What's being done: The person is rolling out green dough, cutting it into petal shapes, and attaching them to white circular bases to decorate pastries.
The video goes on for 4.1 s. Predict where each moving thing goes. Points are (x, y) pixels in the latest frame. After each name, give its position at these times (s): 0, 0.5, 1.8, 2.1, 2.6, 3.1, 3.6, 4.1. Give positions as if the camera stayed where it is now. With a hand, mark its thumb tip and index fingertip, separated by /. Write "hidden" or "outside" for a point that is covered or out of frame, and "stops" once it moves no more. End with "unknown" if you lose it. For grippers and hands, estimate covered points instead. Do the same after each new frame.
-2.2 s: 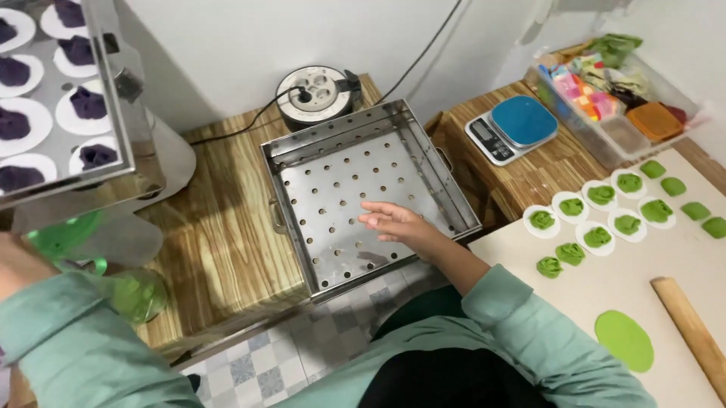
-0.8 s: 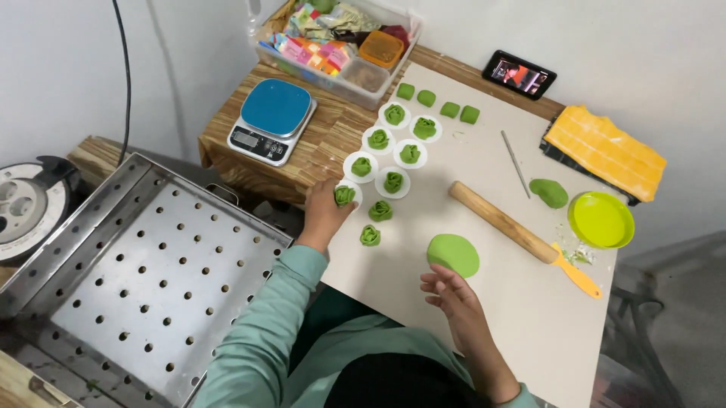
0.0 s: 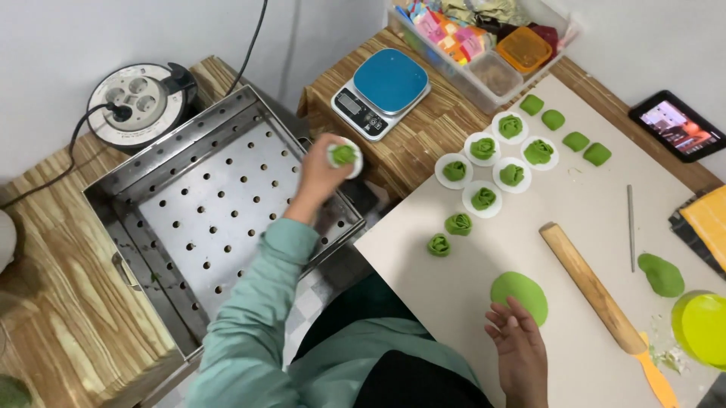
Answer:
green dough rose on white paper base: (343, 155) (255, 123) stops
green dough rose on white paper base: (482, 198) (482, 198) (482, 198) (481, 198) (493, 221) (419, 249) (276, 154) (280, 155)
left hand: (351, 170)/(346, 150) (263, 129)/(250, 120) (412, 250)/(418, 243) (426, 238)/(433, 233) (447, 226)/(452, 225) (409, 230)/(419, 227) (259, 148)/(261, 151) (264, 154)/(250, 145)
right hand: (512, 321)/(510, 301) (502, 304)/(502, 286) (468, 225)/(484, 209) (469, 197)/(495, 174) (484, 220)/(513, 206) (451, 275)/(477, 242) (467, 281)/(479, 259) (468, 272)/(476, 254)

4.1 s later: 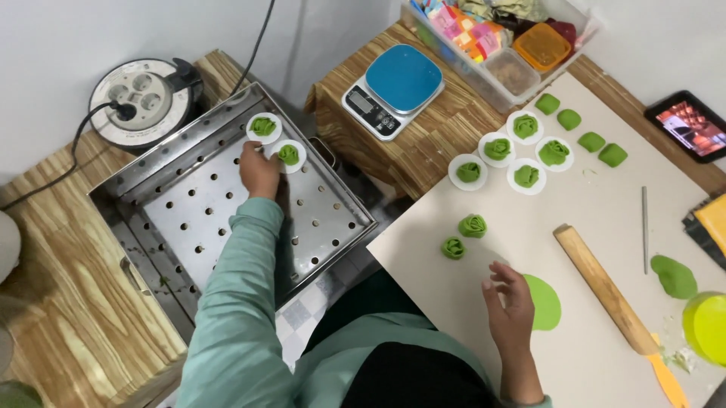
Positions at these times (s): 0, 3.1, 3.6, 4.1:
green dough rose on white paper base: (467, 172) (232, 146) (219, 154) (219, 154)
left hand: (272, 154)/(258, 146) (233, 143)/(197, 142) (342, 155)/(324, 135) (474, 254)/(479, 228)

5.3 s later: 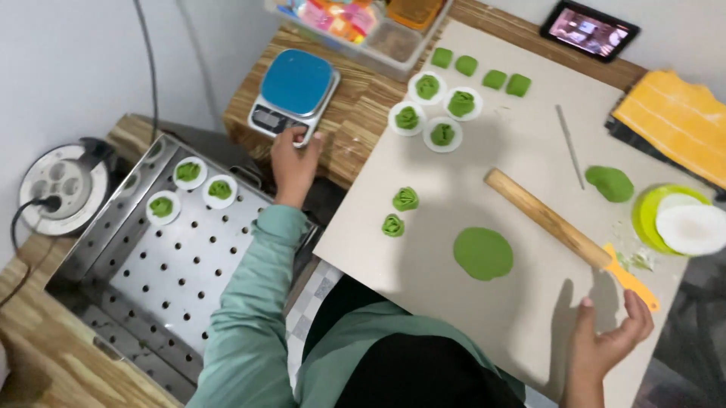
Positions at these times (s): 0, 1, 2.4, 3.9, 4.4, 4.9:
green dough rose on white paper base: (406, 118) (401, 116) (100, 281) stops
green dough rose on white paper base: (442, 135) (442, 135) (442, 135) (137, 299) (123, 303) (128, 304)
left hand: (323, 136)/(312, 131) (407, 128)/(397, 115) (133, 251)/(98, 252) (133, 294)/(123, 305) (125, 306)/(92, 316) (237, 266)/(235, 251)
right hand: (587, 299)/(626, 290) (555, 302)/(593, 290) (380, 224)/(380, 199) (312, 262)/(318, 218) (325, 252)/(330, 210) (432, 114)/(453, 87)

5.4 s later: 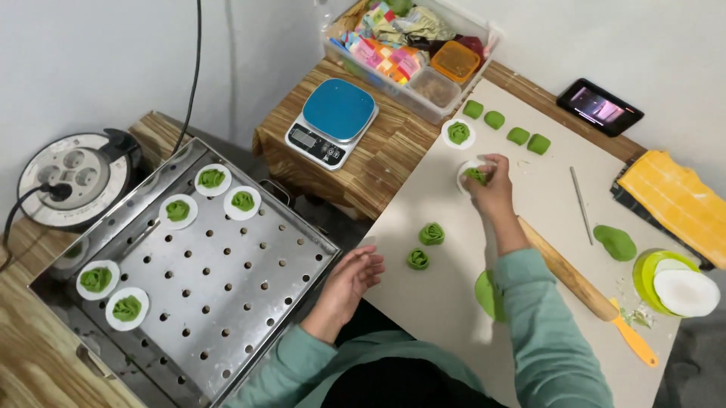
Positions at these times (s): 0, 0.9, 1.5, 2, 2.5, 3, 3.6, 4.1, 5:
green dough rose on white paper base: (474, 176) (156, 333) (143, 335) (163, 329) (163, 341) stops
green dough rose on white paper base: (458, 134) (458, 134) (458, 134) (453, 133) (474, 155) (361, 300) (201, 373) (199, 379) hidden
left hand: (365, 257)/(373, 248) (174, 318)/(139, 314) (205, 299)/(173, 285) (159, 337)/(150, 332) (227, 291)/(215, 278) (367, 287)/(372, 265) (206, 366)/(194, 349) (198, 367)/(177, 354) (458, 321)/(464, 310)
right hand: (465, 179)/(484, 161) (362, 297)/(375, 246) (456, 188)/(466, 167) (437, 140)/(442, 121) (464, 158)/(471, 149) (360, 322)/(366, 278) (379, 320)/(387, 269) (452, 200)/(457, 182) (600, 311)/(605, 301)

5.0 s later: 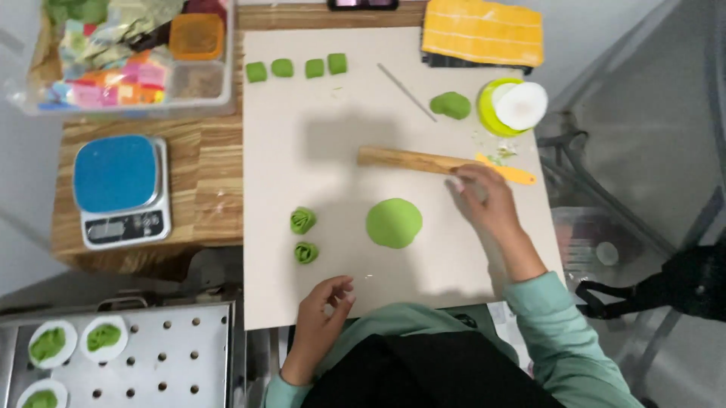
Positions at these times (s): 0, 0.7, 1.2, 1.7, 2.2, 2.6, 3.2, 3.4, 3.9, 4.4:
small green dough rose: (305, 253) (305, 253) (305, 253) (305, 253) (304, 254) (305, 256) (296, 275) (321, 243) (329, 255) (300, 347)
white paper circle: hidden (513, 102) (520, 103) (380, 228) (343, 270) (341, 263) (341, 263) (341, 263) (312, 269) (281, 373)
left hand: (351, 296)/(354, 278) (358, 287)/(359, 274) (336, 293)/(337, 281) (321, 263)/(296, 245) (316, 256)/(303, 246) (298, 283)/(279, 249) (280, 294)/(265, 269) (279, 296)/(268, 272) (310, 282)/(297, 262) (288, 350)/(292, 341)
right hand: (461, 184)/(460, 172) (525, 106)/(533, 105) (544, 111)/(554, 92) (406, 205)/(408, 197) (355, 250)/(348, 227) (304, 274)/(292, 242) (297, 287)/(281, 255) (318, 264)/(307, 226) (329, 269)/(315, 237) (304, 358)/(277, 335)

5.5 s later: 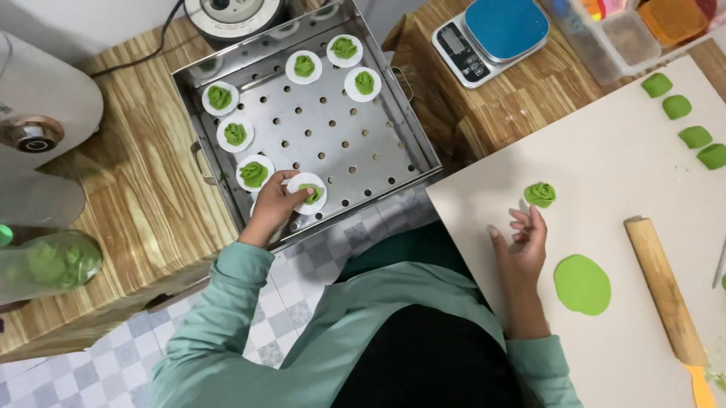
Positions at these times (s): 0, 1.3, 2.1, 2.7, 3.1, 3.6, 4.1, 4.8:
small green dough rose: (309, 194) (267, 79) (317, 92) stops
white paper circle: (306, 194) (271, 78) (318, 95) stops
white paper circle: hidden hidden hidden outside outside outside (651, 262) (500, 216)
left hand: (313, 193)/(298, 175) (266, 80)/(244, 61) (528, 259)/(539, 245) (543, 257)/(550, 254) (537, 249)/(542, 248) (523, 241)/(530, 241) (548, 244)/(552, 226) (499, 214)/(502, 211)
right hand: (490, 230)/(531, 207) (512, 224)/(529, 207) outside outside outside outside (687, 287)/(702, 281) (534, 202)/(569, 181)

